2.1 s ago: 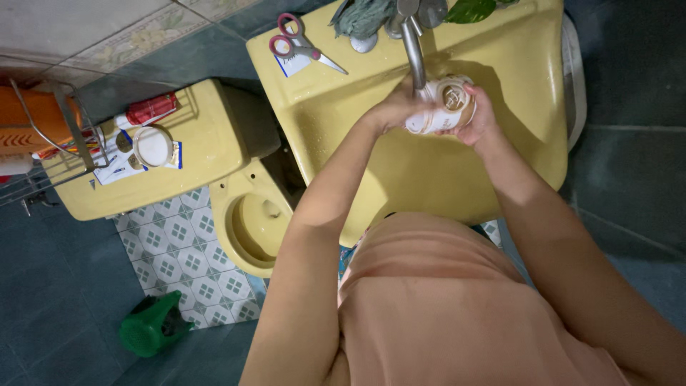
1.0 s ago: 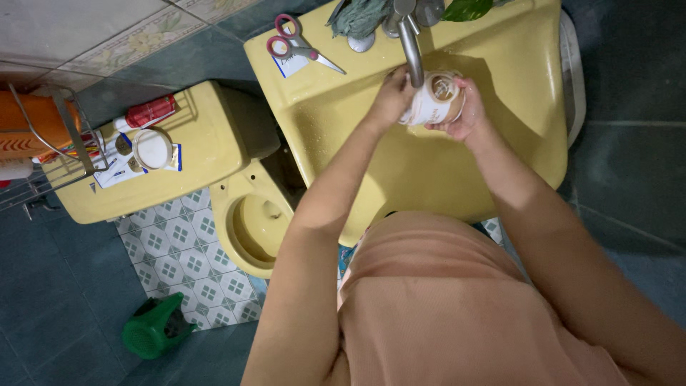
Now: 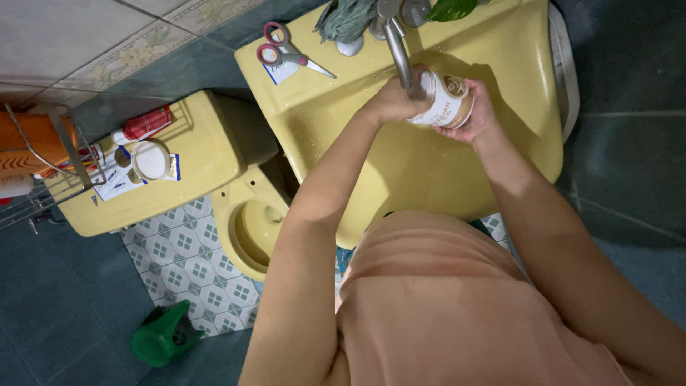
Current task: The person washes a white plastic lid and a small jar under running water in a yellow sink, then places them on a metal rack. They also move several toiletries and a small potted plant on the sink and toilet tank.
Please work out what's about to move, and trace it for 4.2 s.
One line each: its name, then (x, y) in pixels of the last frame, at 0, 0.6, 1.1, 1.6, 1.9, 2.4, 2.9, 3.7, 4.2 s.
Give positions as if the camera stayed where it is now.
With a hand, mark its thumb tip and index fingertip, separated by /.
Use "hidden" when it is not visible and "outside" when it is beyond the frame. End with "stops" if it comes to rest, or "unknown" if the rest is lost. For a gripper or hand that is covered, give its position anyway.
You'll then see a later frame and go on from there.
white jar with gold label: (443, 101) (436, 101) (431, 95) (429, 108) (425, 105) (420, 99) (424, 89) (426, 89) (429, 122)
left hand: (430, 104)/(429, 69) (433, 121)/(435, 61) (436, 118)/(428, 57) (438, 96)/(422, 70) (421, 92)/(416, 80) (416, 94)/(404, 69) (424, 102)/(406, 69) (429, 99)/(411, 67) (436, 79)/(442, 84)
right hand: (469, 79)/(440, 88) (460, 86)/(431, 95) (437, 95)/(421, 97) (444, 97)/(411, 106) (444, 93)/(413, 101) (434, 91)/(407, 95) (430, 90)/(406, 92) (434, 91)/(409, 94) (451, 101)/(418, 110)

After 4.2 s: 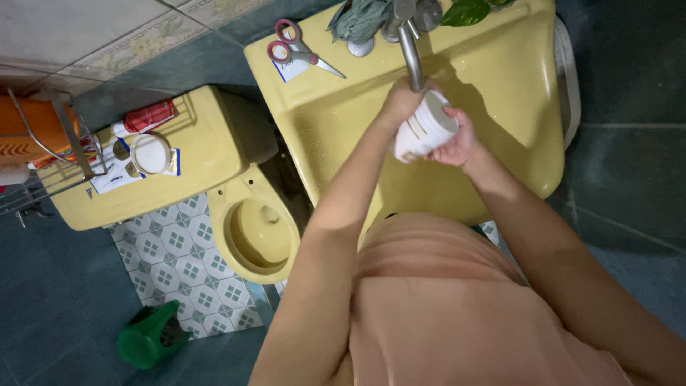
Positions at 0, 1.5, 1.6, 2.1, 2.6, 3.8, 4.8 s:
white jar with gold label: (427, 127) (425, 111) (430, 107) (399, 122) (394, 130) (425, 110) (193, 140)
white plastic lid: (151, 153) (151, 153) (151, 153) (151, 153) (151, 153) (151, 153) (175, 160)
left hand: (434, 85)/(440, 90) (413, 92)/(417, 99) (423, 95)/(422, 99) (392, 117)/(404, 124) (391, 100)/(405, 111) (382, 148)/(373, 127) (165, 174)/(164, 177)
right hand: (449, 107)/(416, 115) (419, 132)/(446, 85) (419, 134)/(445, 86) (404, 121)/(414, 88) (420, 96)/(404, 103) (423, 129)/(440, 85) (193, 135)/(203, 124)

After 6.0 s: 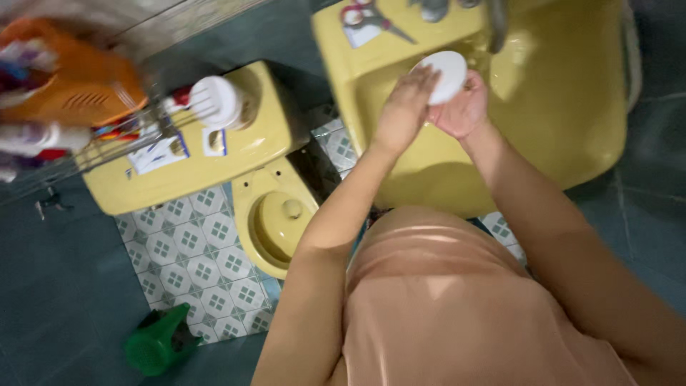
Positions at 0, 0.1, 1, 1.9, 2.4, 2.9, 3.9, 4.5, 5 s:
white jar with gold label: (223, 104) (223, 104) (223, 104) (223, 104) (223, 104) (224, 120) (225, 171) (214, 177) (210, 172)
white plastic lid: (441, 77) (464, 78) hidden (456, 122) (235, 96) (245, 107) (184, 180) (160, 192) (182, 173)
left hand: (424, 103)/(435, 74) (456, 109)/(464, 74) (487, 62)/(485, 49) (460, 149)/(454, 101) (253, 110)/(210, 76) (266, 132)/(245, 81) (221, 184)/(190, 141) (212, 199)/(169, 142) (193, 162)/(184, 132)
right hand: (467, 65)/(425, 63) (496, 57)/(449, 56) (484, 64)/(465, 70) (509, 10)/outside (376, 133)/(386, 115) (294, 133)/(295, 147) (247, 136)/(234, 140) (254, 144)/(239, 142) (242, 169)/(235, 130)

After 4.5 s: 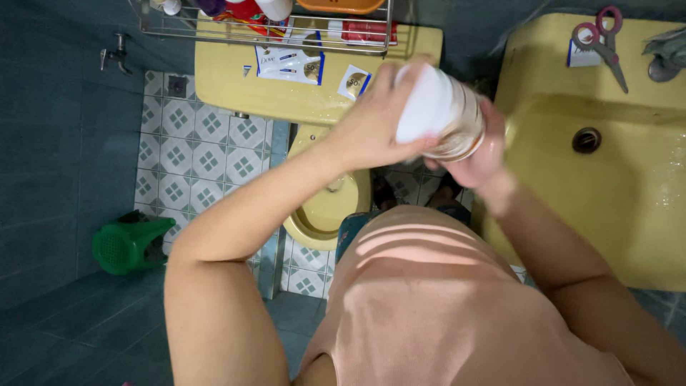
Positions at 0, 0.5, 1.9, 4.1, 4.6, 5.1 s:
white jar with gold label: (450, 118) (449, 110) (422, 111) (397, 43) stops
white plastic lid: (420, 105) (414, 95) (416, 98) (402, 30) stops
left hand: (436, 138)/(429, 58) (431, 91)/(405, 54) (427, 124)/(405, 67) unknown
right hand: (475, 105)/(444, 94) (476, 125)/(477, 82) (439, 93)/(414, 92) (393, 116)/(385, 100) (361, 69)/(354, 50) outside

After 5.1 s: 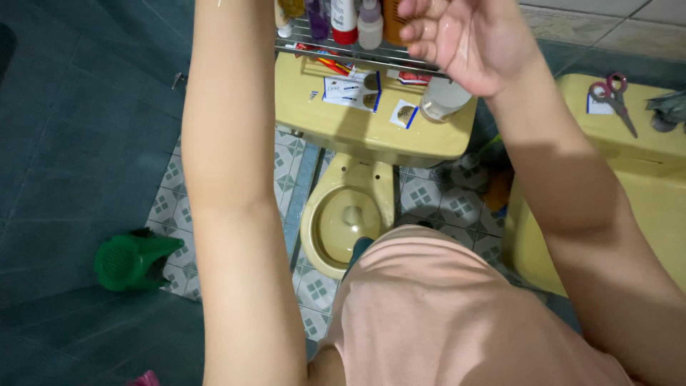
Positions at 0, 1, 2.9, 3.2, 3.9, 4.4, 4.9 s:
yellow and white sachet: hidden (399, 112) (406, 92) stops
small potted plant with pink flowers: hidden hidden hidden hidden (678, 73) (666, 76) (663, 74)
grey-green cloth: (668, 106) (668, 106) (668, 106) (668, 106) (668, 106) (668, 106) outside
left hand: (371, 40)/(380, 6) (401, 120)/(398, 109) unknown
right hand: outside/(430, 8) (407, 130)/(411, 113) (493, 100)/(495, 87) (529, 130)/(531, 119) (590, 230)/(588, 224) (661, 151)/(668, 141) (672, 119)/(672, 113)

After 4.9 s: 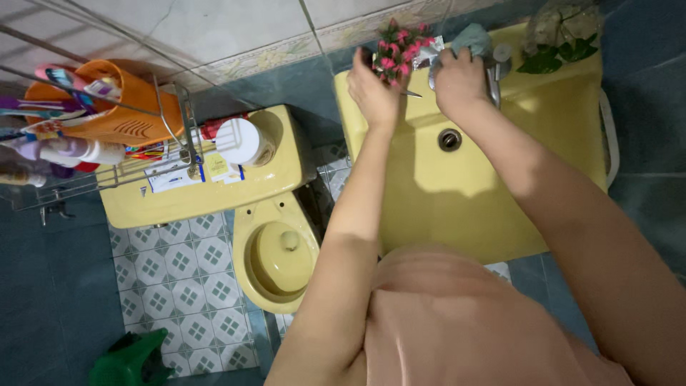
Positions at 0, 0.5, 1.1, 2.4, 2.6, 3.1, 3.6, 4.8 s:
grey-green cloth: (468, 42) (458, 50) (448, 56) (448, 56) (448, 56) (448, 56) (448, 56) hidden
left hand: (405, 69)/(358, 48) (422, 67)/(422, 76) (427, 71)/(424, 70) (323, 229)/(313, 213) (255, 253)/(240, 244) (242, 240)/(235, 230) (257, 221)/(253, 214) unknown
right hand: (441, 82)/(441, 73) (437, 50)/(445, 45) (450, 42)/(457, 41) (397, 156)/(400, 152) (400, 109)/(404, 125) (415, 45)/(416, 56) (448, 57)/(448, 63) (158, 247)/(152, 247)

